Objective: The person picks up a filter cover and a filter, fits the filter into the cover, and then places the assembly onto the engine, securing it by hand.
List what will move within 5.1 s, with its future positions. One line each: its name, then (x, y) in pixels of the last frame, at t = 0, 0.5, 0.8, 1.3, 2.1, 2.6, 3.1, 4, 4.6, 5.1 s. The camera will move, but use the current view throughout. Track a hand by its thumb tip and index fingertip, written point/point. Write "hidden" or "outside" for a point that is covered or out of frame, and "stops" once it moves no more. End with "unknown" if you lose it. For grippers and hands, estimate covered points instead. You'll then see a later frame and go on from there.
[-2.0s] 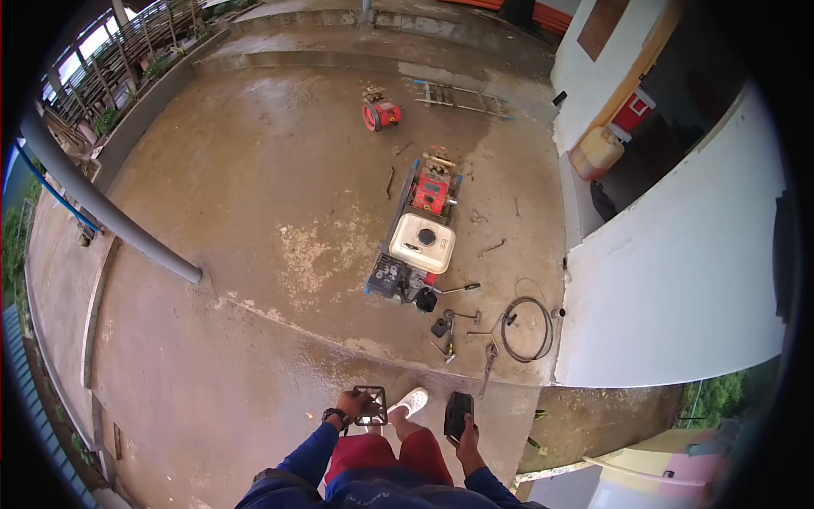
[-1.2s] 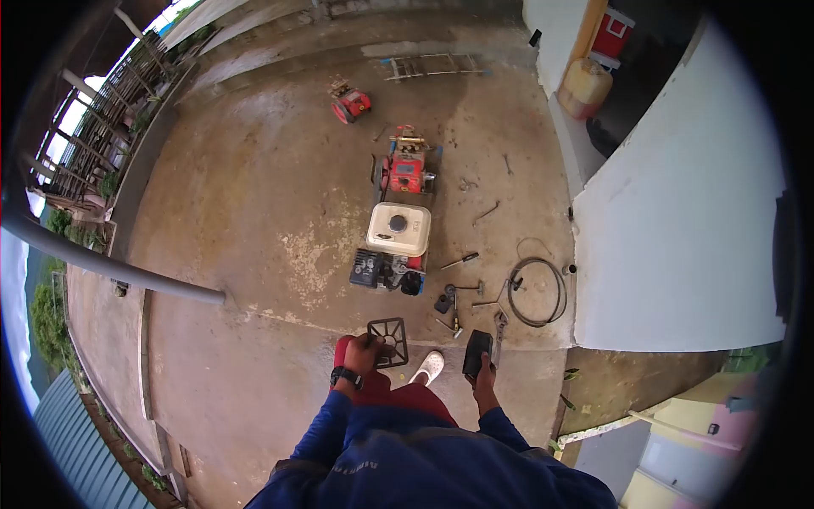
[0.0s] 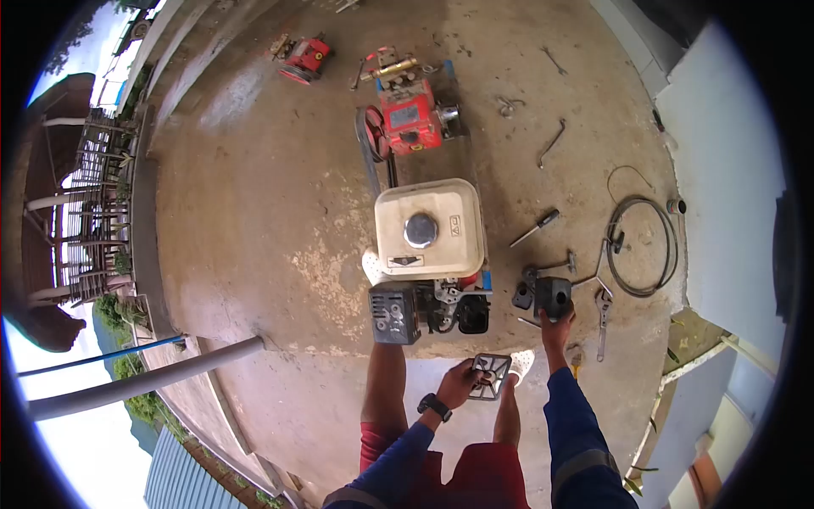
black plastic filter grid: (488, 377) (487, 384) (493, 385) (471, 419) (472, 465) hidden hidden hidden hidden (481, 482)
left hand: (479, 370)/(483, 367) (480, 372)/(481, 360) (485, 371)/(482, 353) (486, 416)/(454, 391) (457, 441)/(490, 418) (464, 484)/(503, 461) (509, 444)/(528, 434) (471, 438)/(503, 439) (480, 426)/(513, 417) (446, 440)/(484, 436)
right hand: (542, 307)/(571, 295) (545, 312)/(569, 302) (510, 377)/(499, 375) (473, 448)/(473, 430) (453, 502)/(454, 461) (489, 459)/(483, 418) (491, 478)/(479, 443) (474, 508)/(459, 469) (487, 475)/(477, 438) (467, 508)/(457, 471)

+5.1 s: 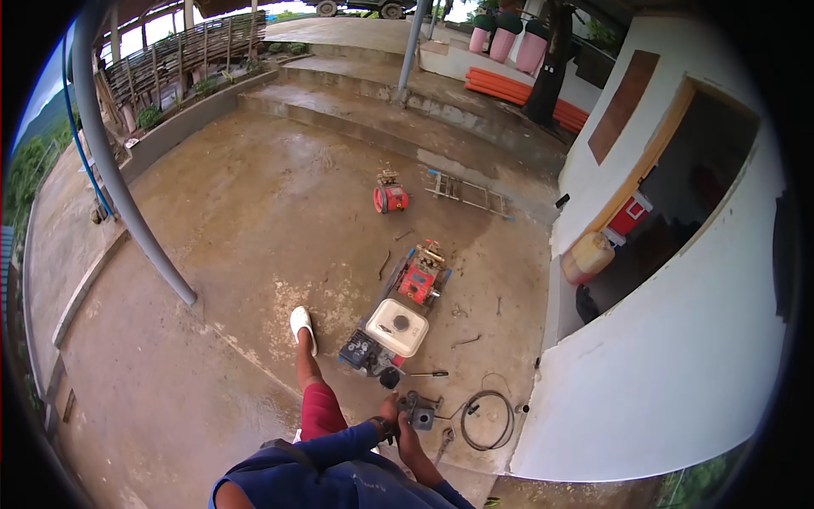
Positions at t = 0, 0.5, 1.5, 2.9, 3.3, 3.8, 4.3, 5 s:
black plastic filter grid: (399, 417) (399, 415) (401, 414) (405, 442) (398, 438) (462, 425) (452, 418) (430, 422)
left hand: (393, 386)/(407, 397) (393, 384)/(405, 396) (398, 388)/(403, 397) (399, 415)/(401, 417) (387, 403)/(391, 406) (390, 395)/(405, 406) (392, 387)/(419, 398) (396, 380)/(425, 393)
right hand: (405, 409)/(391, 405) (400, 408)/(389, 405) (396, 412)/(394, 402) (415, 436)/(411, 441) (408, 433)/(406, 436) (459, 416)/(451, 411) (478, 418)/(470, 413) (446, 417)/(437, 415)

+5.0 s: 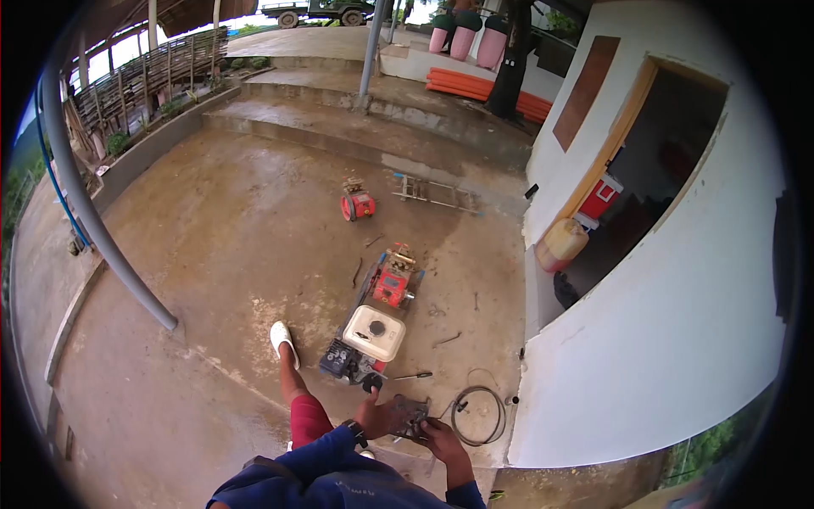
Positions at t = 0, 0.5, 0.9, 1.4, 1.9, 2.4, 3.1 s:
black plastic filter grid: (412, 424) (396, 431) (393, 429) (397, 431) (400, 430) (405, 427) (408, 427)
left hand: (374, 385)/(405, 395) (395, 405)/(388, 418) (394, 402)/(393, 417) (394, 409)/(397, 415) (390, 411)/(394, 414) (390, 417)/(388, 422) (393, 426)/(387, 434)
right hand: (427, 417)/(419, 416) (409, 425)/(402, 430) (412, 419)/(403, 425) (414, 419)/(407, 424) (416, 420)/(411, 422) (426, 416)/(420, 417) (432, 417)/(425, 420)

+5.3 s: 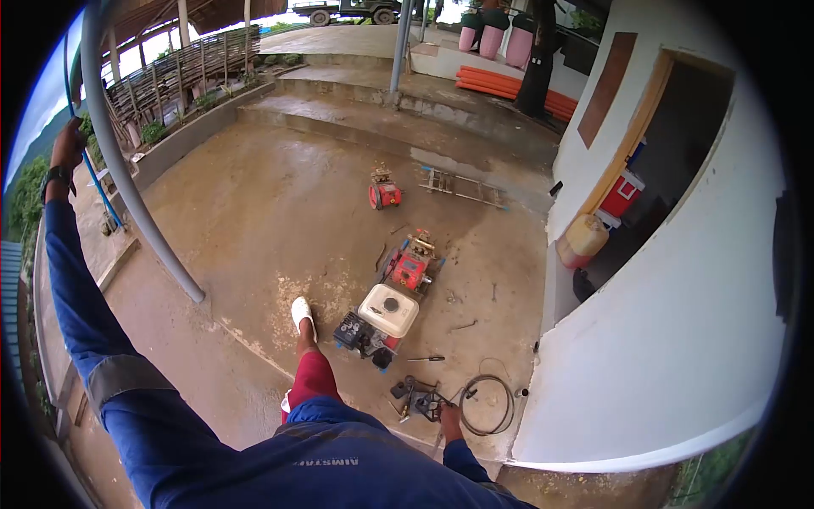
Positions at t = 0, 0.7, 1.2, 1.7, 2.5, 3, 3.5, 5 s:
black plastic filter grid: (427, 403) (431, 469) (420, 435) (425, 449) (419, 451) (406, 428) (425, 437) hidden
left hand: (83, 124)/(82, 122) (269, 389)/(270, 399) (311, 378)/(310, 369) (313, 384)/(312, 373) (334, 398)/(314, 407) (339, 387)/(323, 400) (148, 146)/(127, 127) (317, 349)/(309, 361)
right hand: (443, 398)/(441, 399) (437, 461)/(433, 462) (429, 429)/(428, 430) (432, 443)/(429, 448) (426, 443)/(423, 449) (412, 422)/(414, 425) (419, 435)/(421, 437) unknown

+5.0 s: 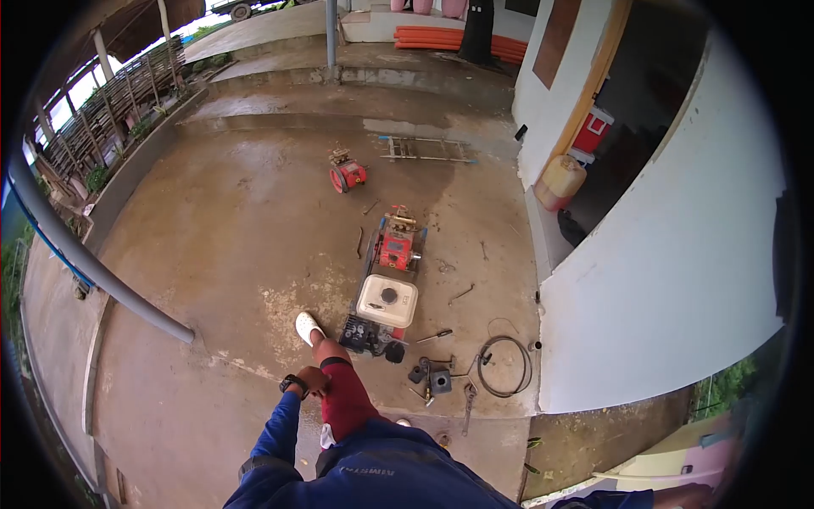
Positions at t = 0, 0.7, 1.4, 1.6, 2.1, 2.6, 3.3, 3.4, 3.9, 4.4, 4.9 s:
black plastic filter grid: hidden hidden (431, 392) (382, 378) (398, 379) (430, 375) (419, 360) (429, 356) (435, 392) (403, 376) (426, 388)
left hand: (331, 371)/(327, 385) (305, 423)/(304, 430) (315, 377)/(312, 373) (349, 362)/(345, 358) (354, 352)/(374, 360) (346, 338)/(389, 334) (355, 347)/(385, 351) (356, 354)/(377, 362) (111, 235)/(112, 222) (376, 342)/(374, 345) (363, 344)/(399, 353)

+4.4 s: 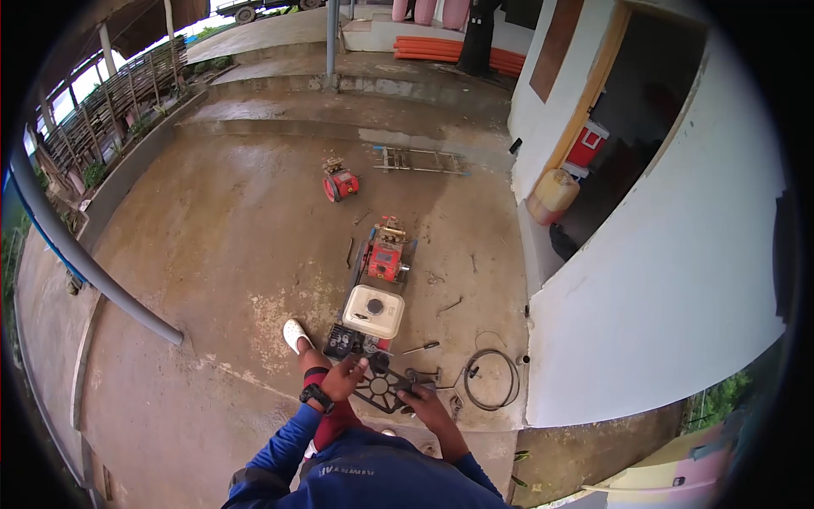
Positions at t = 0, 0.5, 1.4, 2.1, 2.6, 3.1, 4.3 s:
black plastic filter grid: (383, 387) (402, 400) (388, 394) (410, 403) (380, 401) (406, 384) (381, 355)
left hand: (356, 352)/(355, 355) (343, 354)/(379, 364) (337, 350)/(383, 353) (335, 353)/(378, 361) (359, 363)/(385, 369) (359, 392)/(362, 395) (366, 352)/(367, 356)
right hand: (404, 389)/(400, 388) (426, 392)/(417, 389) (399, 397)/(394, 398) (419, 391)/(411, 392) (394, 399)/(392, 399) (421, 390)/(418, 392) (395, 362)/(393, 361)

